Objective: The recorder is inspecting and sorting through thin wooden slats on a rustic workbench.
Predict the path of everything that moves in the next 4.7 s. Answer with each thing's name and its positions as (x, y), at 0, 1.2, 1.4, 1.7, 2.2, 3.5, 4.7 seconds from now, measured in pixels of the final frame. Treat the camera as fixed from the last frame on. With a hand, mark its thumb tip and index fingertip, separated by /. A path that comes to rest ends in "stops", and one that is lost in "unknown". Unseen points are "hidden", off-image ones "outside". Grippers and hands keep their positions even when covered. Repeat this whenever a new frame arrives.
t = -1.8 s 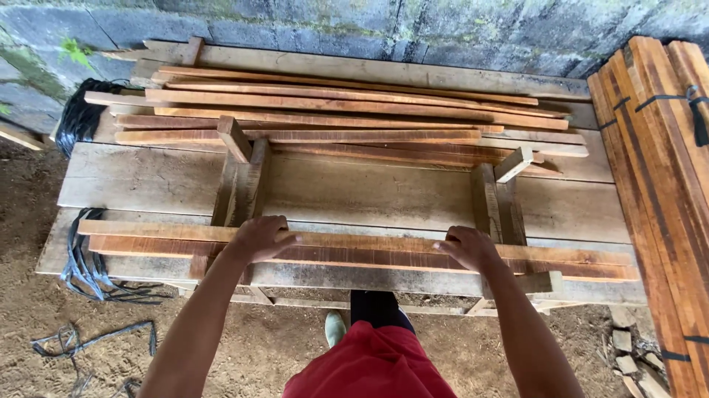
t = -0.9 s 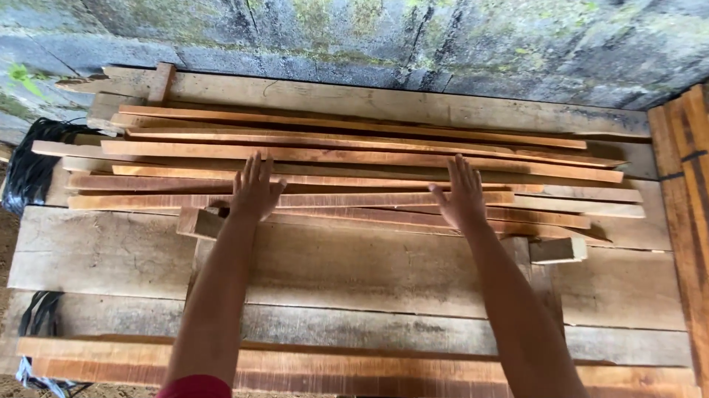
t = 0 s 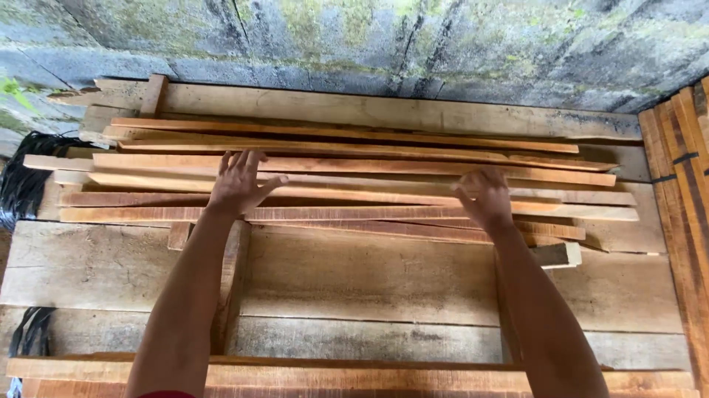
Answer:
orange-brown wooden slat: (346, 133) (346, 133) (346, 133) (342, 137) (343, 145) (358, 199) (369, 309)
long golden wooden slat: (354, 167) (364, 182) (363, 190) stops
tan-orange wooden slat: (368, 149) (368, 149) (346, 142) (337, 148) (343, 153) (375, 156) (375, 156)
left hand: (285, 180)/(262, 160) (301, 166)/(284, 167) (279, 139)/(271, 140) (290, 151)/(277, 124) (307, 150)/(288, 138) (271, 195)/(269, 176) (307, 319)/(287, 298)
right hand: (452, 189)/(464, 183) (418, 158)/(434, 172) (430, 144)/(441, 146) (399, 153)/(417, 130) (399, 160)/(422, 144) (467, 215)/(475, 206) (438, 334)/(452, 311)

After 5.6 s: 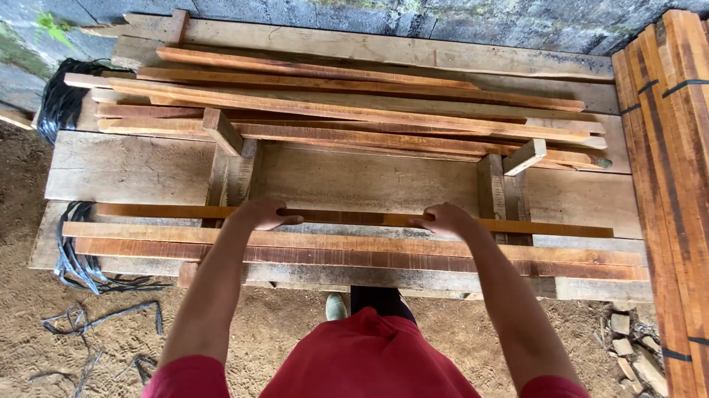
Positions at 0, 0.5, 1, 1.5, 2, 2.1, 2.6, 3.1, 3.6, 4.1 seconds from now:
orange-brown wooden slat: (354, 219) (351, 235) stops
long golden wooden slat: (350, 112) (350, 112) (350, 112) (350, 112) (350, 112) (350, 112) (344, 118) (332, 113) (333, 104) (344, 133)
left hand: (300, 221)/(284, 220) (291, 235)/(273, 241) (321, 235)/(297, 237) (293, 221)/(279, 223) (275, 196)/(268, 199) (275, 175)/(271, 173) (278, 119)/(278, 101) (276, 108)/(272, 95) (289, 111)/(271, 86) (287, 139)/(272, 110)
right hand: (414, 222)/(427, 228) (420, 241)/(425, 250) (380, 239)/(396, 247) (423, 219)/(442, 229) (423, 195)/(439, 202) (420, 171)/(433, 172) (405, 128)/(412, 118) (413, 129)/(416, 111) (407, 120)/(426, 99) (424, 146)/(443, 124)

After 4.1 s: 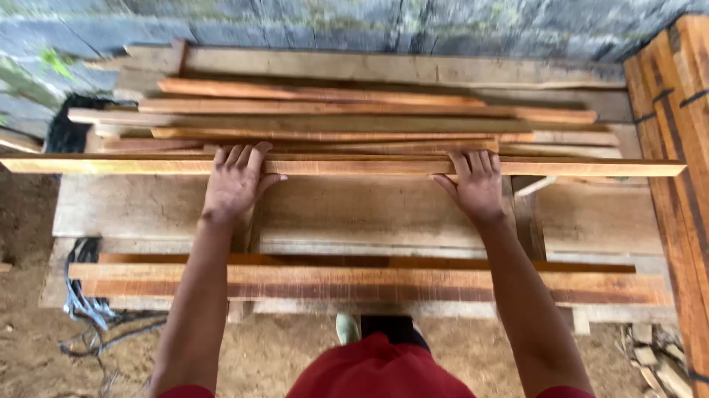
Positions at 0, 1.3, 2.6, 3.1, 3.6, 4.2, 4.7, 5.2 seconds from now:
long golden wooden slat: (343, 167) (353, 257) (349, 260) (358, 255) (356, 257) (354, 258) (355, 239) (351, 257)
left hand: (283, 178)/(266, 148) (282, 254)/(281, 253) (266, 257)/(263, 257) (266, 248)/(261, 242) (268, 252)/(269, 246) (272, 252)/(268, 251) (269, 244)/(258, 230) (258, 251)/(253, 257)
right hand: (430, 176)/(450, 152) (443, 259)/(447, 254) (456, 266)/(458, 262) (465, 255)/(468, 257) (457, 255)/(458, 255) (463, 263)/(466, 256) (464, 253)/(477, 236) (474, 254)/(478, 255)

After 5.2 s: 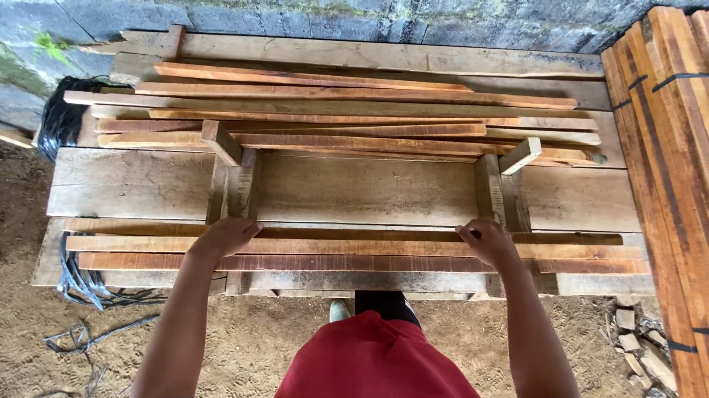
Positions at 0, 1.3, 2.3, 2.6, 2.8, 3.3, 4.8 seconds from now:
long pale wooden slat: (330, 109) (330, 109) (330, 109) (330, 109) (330, 109) (321, 112) (344, 61)
left hand: (257, 227)/(250, 236) (269, 209)/(258, 232) (288, 185)/(279, 186) (288, 135)/(290, 134) (285, 124)/(282, 114) (285, 111)/(277, 93) (273, 53)/(268, 35)
right hand: (461, 232)/(464, 235) (462, 225)/(470, 226) (441, 191)/(450, 197) (434, 146)/(437, 146) (422, 124)/(425, 118) (403, 107)/(411, 95) (441, 61)/(455, 43)

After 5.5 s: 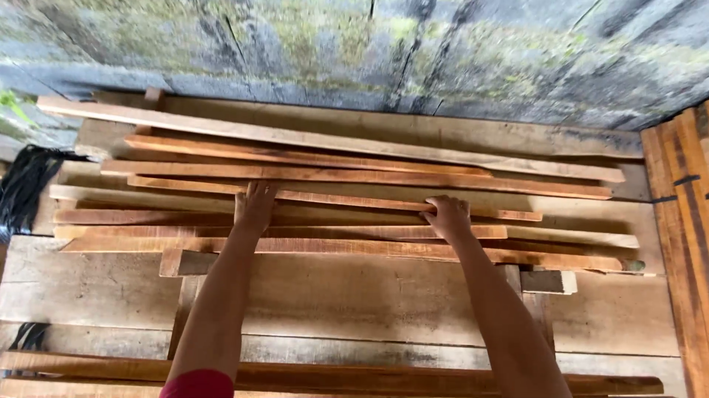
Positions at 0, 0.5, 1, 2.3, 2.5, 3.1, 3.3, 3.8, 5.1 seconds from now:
short orange wooden slat: (335, 199) (346, 111) (362, 125) stops
reddish-brown wooden slat: (310, 226) (310, 226) (322, 231) (332, 269) (334, 307) (333, 385) (330, 386) (333, 395) (340, 382)
left hand: (270, 205)/(276, 187) (260, 121)/(250, 100) (294, 236)/(295, 215) (268, 263)/(244, 244) (258, 302)/(239, 277) (267, 373)/(251, 344) (276, 377)/(260, 358) (271, 387)/(263, 355) (359, 375)/(352, 366)
right hand: (425, 215)/(426, 201) (440, 155)/(453, 132) (414, 241)/(420, 225) (514, 278)/(532, 266) (526, 307)/(537, 292) (498, 392)/(510, 367) (481, 393)/(494, 371) outside/(496, 375) (383, 385)/(396, 365)

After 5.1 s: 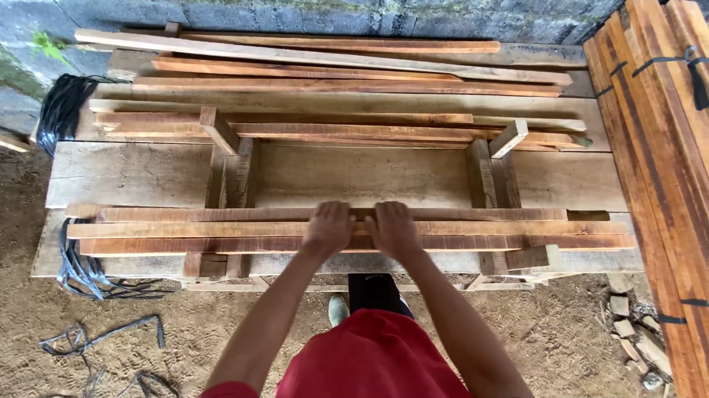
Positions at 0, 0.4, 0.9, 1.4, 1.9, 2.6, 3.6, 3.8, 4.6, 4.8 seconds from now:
reddish-brown wooden slat: (332, 214) (335, 214) (335, 217) (338, 216) (343, 212) (338, 205) (350, 216) (350, 218) (335, 216) (338, 215)
left hand: (348, 221)/(343, 216) (273, 209)/(268, 212) (270, 211)/(265, 215) (271, 210)/(265, 215) (342, 251)/(329, 205) (407, 247)/(406, 198) (322, 261)/(327, 207) (277, 263)/(274, 209) (282, 269)/(271, 213) (287, 244)/(278, 210)
right hand: (367, 220)/(378, 211) (454, 215)/(461, 213) (458, 215)/(467, 215) (456, 218)/(466, 213) (447, 261)/(448, 204) (442, 245)/(440, 197) (360, 263)/(359, 208) (328, 263)/(326, 209) (310, 262)/(321, 209) (313, 258)/(323, 206)

